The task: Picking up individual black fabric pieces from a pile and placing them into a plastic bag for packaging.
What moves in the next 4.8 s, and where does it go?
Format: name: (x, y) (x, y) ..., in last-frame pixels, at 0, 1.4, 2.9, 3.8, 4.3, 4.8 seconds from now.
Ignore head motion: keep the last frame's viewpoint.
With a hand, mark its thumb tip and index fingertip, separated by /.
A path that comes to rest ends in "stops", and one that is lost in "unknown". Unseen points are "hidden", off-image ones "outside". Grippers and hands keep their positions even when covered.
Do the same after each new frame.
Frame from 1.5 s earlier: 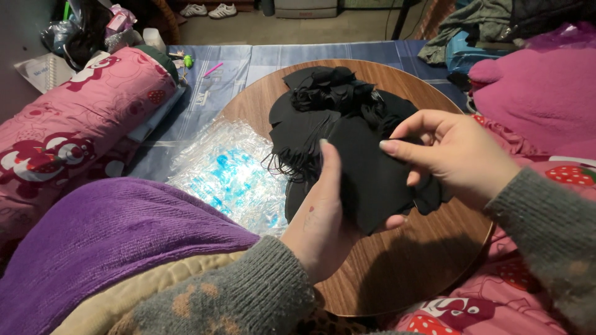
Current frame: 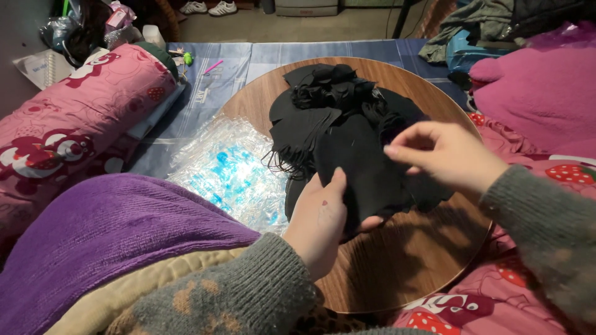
stack of black fabric pieces: (361, 177) (373, 199) (360, 173) (371, 183) (374, 187) (374, 191)
black fabric piece: hidden (380, 139) (372, 173) (387, 185) (390, 190) (391, 195)
left hand: (340, 168)/(358, 169) (373, 203)/(386, 213) (341, 168)/(363, 172) (356, 172)/(376, 187) (360, 177)/(381, 188) (362, 180)/(384, 191)
right hand: (393, 157)/(395, 155) (409, 145)/(398, 133) (379, 163)/(370, 117) (389, 157)/(390, 149) (382, 158)/(386, 155) (380, 163)/(381, 162)

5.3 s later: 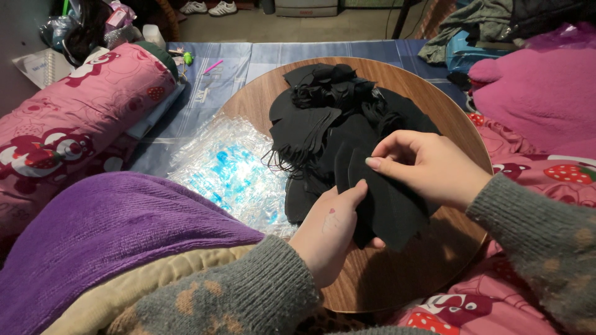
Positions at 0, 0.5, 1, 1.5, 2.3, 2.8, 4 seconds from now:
stack of black fabric pieces: (372, 194) (371, 197) (370, 200) (370, 200) (368, 194) (373, 186) (367, 179)
left hand: (360, 183)/(380, 192) (361, 188)/(381, 196) (360, 192)/(380, 199) (360, 193)/(378, 201) (364, 186)/(381, 192) (373, 173)/(390, 192) (368, 200)/(374, 199)
right hand: (378, 166)/(378, 165) (374, 176)/(374, 179) (372, 179)/(369, 182) (371, 179)/(369, 180) (372, 168)/(369, 168) (380, 149)/(375, 150) (356, 170)/(355, 136)

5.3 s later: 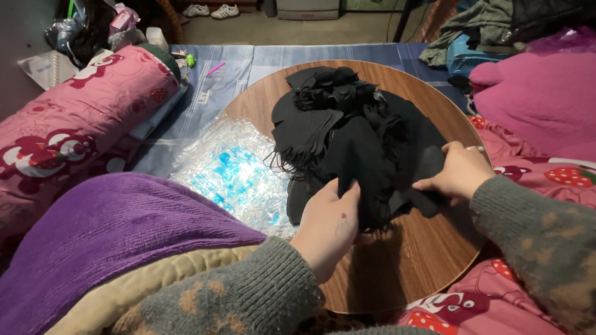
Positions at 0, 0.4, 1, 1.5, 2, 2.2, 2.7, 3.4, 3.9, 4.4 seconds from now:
stack of black fabric pieces: (359, 181) (359, 174) (357, 170) (347, 173) (379, 181) (379, 180) (373, 185) (365, 181) (354, 178) (361, 180)
black fabric piece: (424, 172) (421, 137) (400, 180) (399, 143) (384, 179) (384, 178) hidden hidden hidden hidden
left hand: (354, 183)/(369, 196) (348, 174)/(360, 189) (361, 184)/(368, 197) (334, 155)/(367, 167) (324, 149)/(383, 164) (323, 148)/(381, 158) (374, 178)/(386, 186) (362, 178)/(377, 191) (335, 168)/(354, 175) (346, 174)/(365, 185)
right hand: (420, 188)/(449, 154) (427, 132)/(427, 123) (399, 184)/(395, 173) (426, 111)/(417, 99) (389, 147)/(373, 124) (389, 147)/(376, 126) (382, 158)/(370, 124) (377, 175)/(360, 133) (414, 176)/(421, 150) (425, 189)/(454, 159)

